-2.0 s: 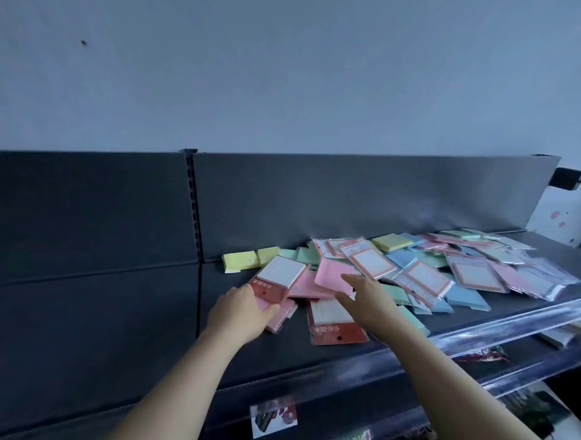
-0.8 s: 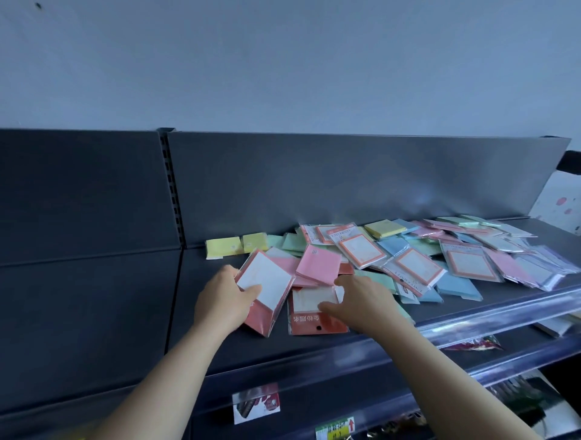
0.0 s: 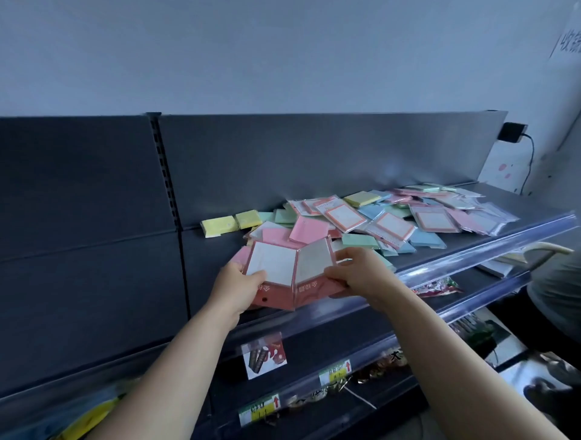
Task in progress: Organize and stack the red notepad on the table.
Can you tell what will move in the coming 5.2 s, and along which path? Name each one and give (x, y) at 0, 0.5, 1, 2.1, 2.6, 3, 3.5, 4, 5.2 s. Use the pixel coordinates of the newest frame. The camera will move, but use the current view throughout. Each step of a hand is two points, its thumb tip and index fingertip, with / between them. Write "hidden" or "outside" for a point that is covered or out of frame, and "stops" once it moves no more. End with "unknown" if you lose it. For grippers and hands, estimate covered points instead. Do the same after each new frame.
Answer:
red packaged notepad: (271, 274) (245, 257) (42, 313) outside outside outside outside stops
red packaged notepad: (317, 269) (285, 249) (95, 288) outside outside outside outside outside outside
left hand: (263, 271)/(263, 272) (241, 262)/(233, 253) (9, 340)/outside outside outside outside outside outside (144, 265)/(153, 257)
right hand: (325, 273)/(328, 266) (286, 259)/(286, 249) (68, 315)/(97, 286) outside outside outside outside outside (204, 292)/(223, 289)

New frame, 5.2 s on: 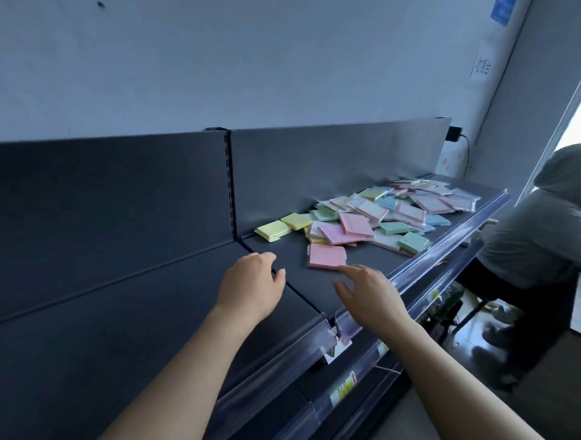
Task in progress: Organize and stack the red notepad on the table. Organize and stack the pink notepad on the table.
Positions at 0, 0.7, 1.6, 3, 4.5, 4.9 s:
pink notepad: (336, 234) (345, 229) (341, 214) outside outside hidden
pink notepad: (356, 224) (360, 218) (361, 210) outside hidden hidden
left hand: (280, 263)/(273, 257) (337, 235)/(315, 223) (347, 221)/(322, 211) outside unknown
right hand: (338, 277)/(341, 274) (362, 229)/(360, 236) (358, 222)/(355, 219) outside outside outside

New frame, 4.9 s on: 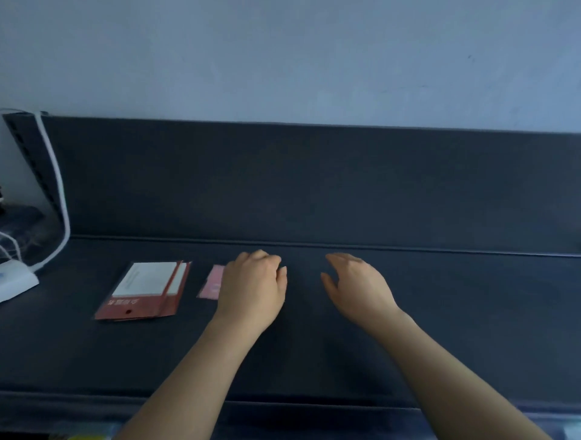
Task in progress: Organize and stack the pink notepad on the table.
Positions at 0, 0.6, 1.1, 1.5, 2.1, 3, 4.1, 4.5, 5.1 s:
yellow notepad: outside outside outside outside outside outside (520, 277) (389, 289) (318, 277)
yellow notepad: outside outside outside outside outside outside (520, 268) (422, 276) (351, 267)
left hand: (282, 260)/(278, 263) (489, 299)/(466, 295) outside outside outside outside (549, 283)/(539, 276) (402, 297)/(389, 287) (320, 276)/(309, 272)
right hand: (326, 269)/(332, 262) (541, 318)/(533, 306) outside outside outside outside (563, 276)/(552, 274) (460, 285)/(462, 282) (374, 273)/(373, 267)

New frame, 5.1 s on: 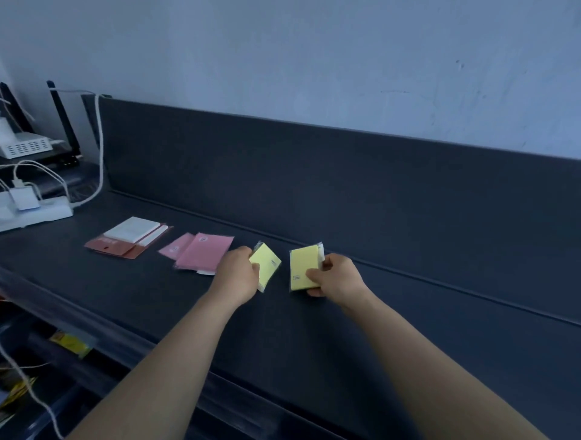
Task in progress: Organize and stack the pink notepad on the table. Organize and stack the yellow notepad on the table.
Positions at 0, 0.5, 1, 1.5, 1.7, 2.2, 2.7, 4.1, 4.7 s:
yellow notepad: (265, 265) (248, 268) (234, 282) (230, 274) stops
yellow notepad: (306, 267) (272, 263) (250, 266) stops
left hand: (253, 260)/(250, 256) (239, 260)/(233, 263) (226, 248)/(222, 263) (269, 266)/(275, 256) (316, 295)/(318, 283) outside/(579, 415) outside outside outside
right hand: (308, 272)/(313, 268) (273, 262)/(281, 261) (247, 268)/(262, 280) (317, 287)/(324, 279) (364, 316)/(373, 311) outside outside outside outside

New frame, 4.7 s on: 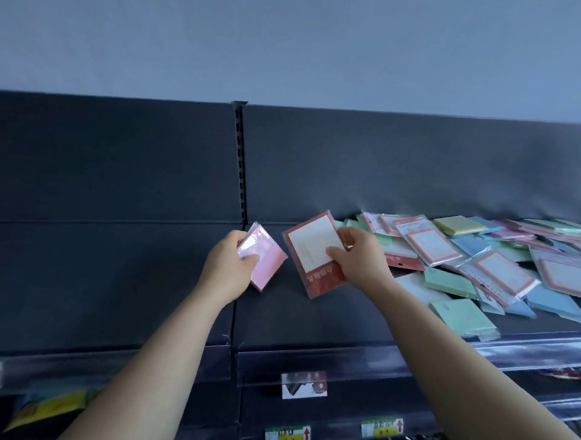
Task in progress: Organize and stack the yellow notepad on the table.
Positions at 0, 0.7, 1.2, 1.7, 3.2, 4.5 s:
pink notepad: (262, 256) outside outside outside hidden outside
red packaged notepad: (317, 253) (74, 246) outside outside outside outside
left hand: (251, 253)/(253, 241) outside outside outside outside outside
right hand: (331, 248)/(331, 235) (108, 238)/(104, 221) outside outside outside outside

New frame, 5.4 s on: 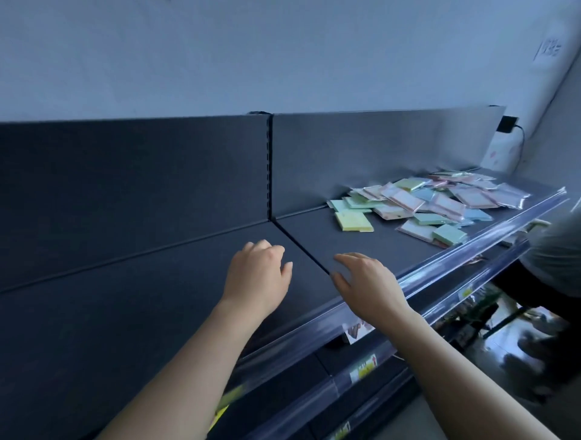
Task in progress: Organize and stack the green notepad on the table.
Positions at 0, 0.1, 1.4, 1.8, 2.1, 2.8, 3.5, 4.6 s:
green notepad: (449, 235) (449, 235) (440, 236) (421, 239) (419, 239) (400, 231) (251, 259) outside
green notepad: (432, 219) (432, 219) (432, 219) (430, 219) (423, 224) (425, 208) (292, 227) outside
left hand: (289, 256)/(278, 253) (301, 244)/(291, 242) (416, 228)/(401, 218) (405, 228)/(391, 233) (428, 234)/(405, 225) (404, 230)/(394, 219) (241, 262)/(226, 249) outside
right hand: (336, 267)/(340, 264) (349, 258)/(352, 255) (445, 229)/(436, 225) (436, 224)/(429, 214) (440, 225)/(431, 224) (432, 214)/(428, 203) (303, 232)/(296, 219) outside

